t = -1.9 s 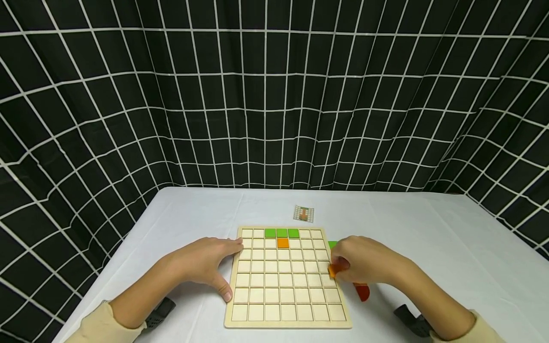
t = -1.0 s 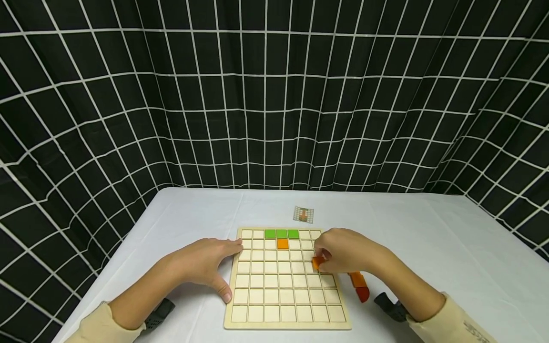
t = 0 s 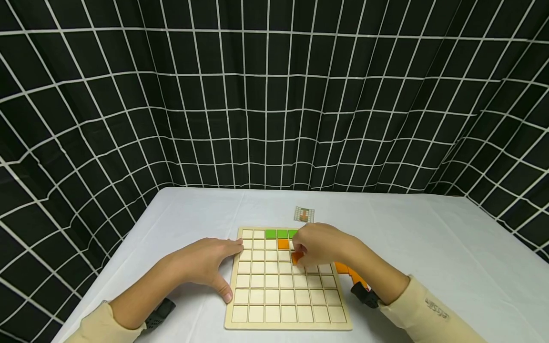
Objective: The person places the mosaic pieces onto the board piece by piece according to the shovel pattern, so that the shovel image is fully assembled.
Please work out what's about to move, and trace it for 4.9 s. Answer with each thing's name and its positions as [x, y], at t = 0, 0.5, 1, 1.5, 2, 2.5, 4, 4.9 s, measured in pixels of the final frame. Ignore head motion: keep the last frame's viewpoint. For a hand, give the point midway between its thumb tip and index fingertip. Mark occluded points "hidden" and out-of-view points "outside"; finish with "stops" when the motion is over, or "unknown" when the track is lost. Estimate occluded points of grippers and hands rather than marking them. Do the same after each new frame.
orange square tile: [297, 258] [287, 255] stops
right hand: [306, 262] [296, 257] [292, 255] [295, 255] [295, 257] [325, 259] [348, 270] [350, 268]

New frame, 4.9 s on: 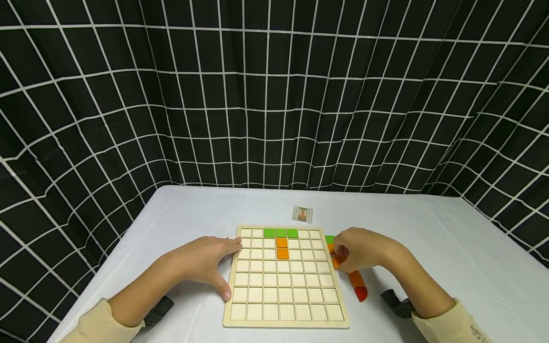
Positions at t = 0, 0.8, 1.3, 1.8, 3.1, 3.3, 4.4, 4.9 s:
orange square tile: [337, 262] [325, 263] [312, 263] [299, 263] [283, 263] stops
right hand: [348, 267] [335, 266] [322, 266] [310, 265] [297, 265] [300, 266] [333, 268] [349, 258]

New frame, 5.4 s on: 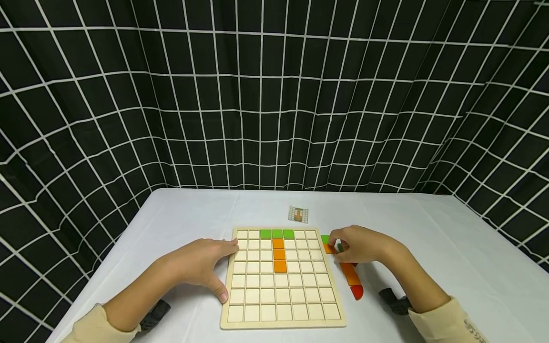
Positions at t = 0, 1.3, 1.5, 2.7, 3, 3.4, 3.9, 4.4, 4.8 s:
orange square tile: [330, 249] [333, 257] [332, 257] [312, 263] [301, 267] [292, 271] [278, 273] [267, 278] [265, 280]
right hand: [338, 257] [342, 261] [341, 261] [322, 266] [313, 268] [301, 273] [287, 277] [280, 278] [281, 279]

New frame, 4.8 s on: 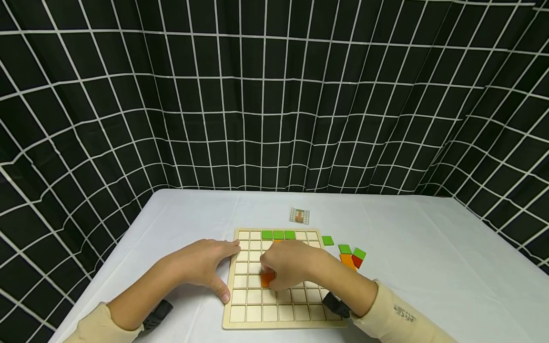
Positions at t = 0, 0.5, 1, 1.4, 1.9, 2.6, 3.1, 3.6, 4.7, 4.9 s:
orange square tile: [347, 258] [347, 258] [347, 258] [347, 258] [347, 258] [342, 258] [338, 262] [336, 263] [309, 273] [305, 274]
right hand: [283, 280] [280, 282] [291, 285] [341, 269] [357, 261] [349, 265] [347, 266] [346, 268] [319, 279] [314, 280]

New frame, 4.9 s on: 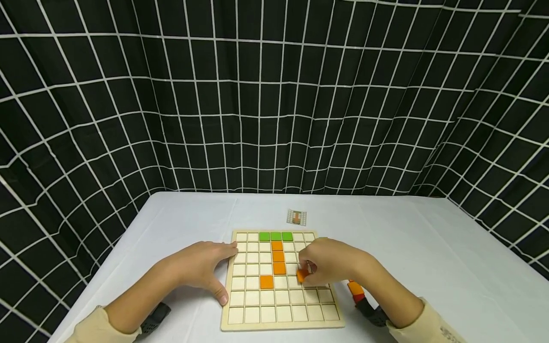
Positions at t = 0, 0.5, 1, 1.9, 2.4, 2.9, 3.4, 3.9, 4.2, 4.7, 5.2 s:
orange square tile: [302, 274] [289, 279] [280, 282] [279, 280] [276, 282] [281, 281] stops
orange square tile: [351, 275] [351, 275] [351, 275] [351, 275] [351, 275] [350, 274] [349, 274] [342, 269] [340, 272] [337, 272] [325, 277]
right hand: [311, 280] [300, 282] [292, 285] [286, 280] [284, 283] [312, 289] [361, 280] [355, 276] [354, 276] [349, 276] [335, 281]

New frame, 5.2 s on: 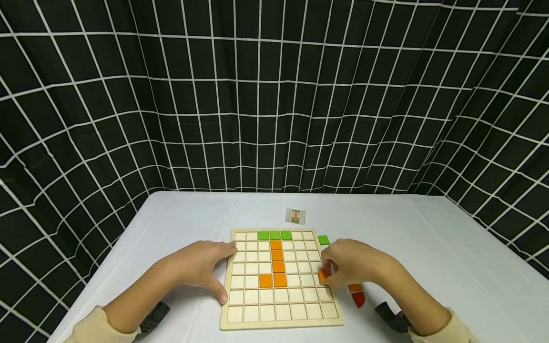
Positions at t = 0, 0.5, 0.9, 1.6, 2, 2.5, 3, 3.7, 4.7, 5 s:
orange square tile: [324, 275] [312, 276] [303, 276] [294, 276] [292, 276] [293, 279] stops
orange square tile: [354, 287] [354, 287] [354, 287] [354, 287] hidden hidden hidden [347, 277] [338, 277] [337, 274]
right hand: [333, 279] [323, 280] [314, 280] [306, 278] [302, 279] [305, 283] [317, 284] [359, 283] [348, 282] [346, 279]

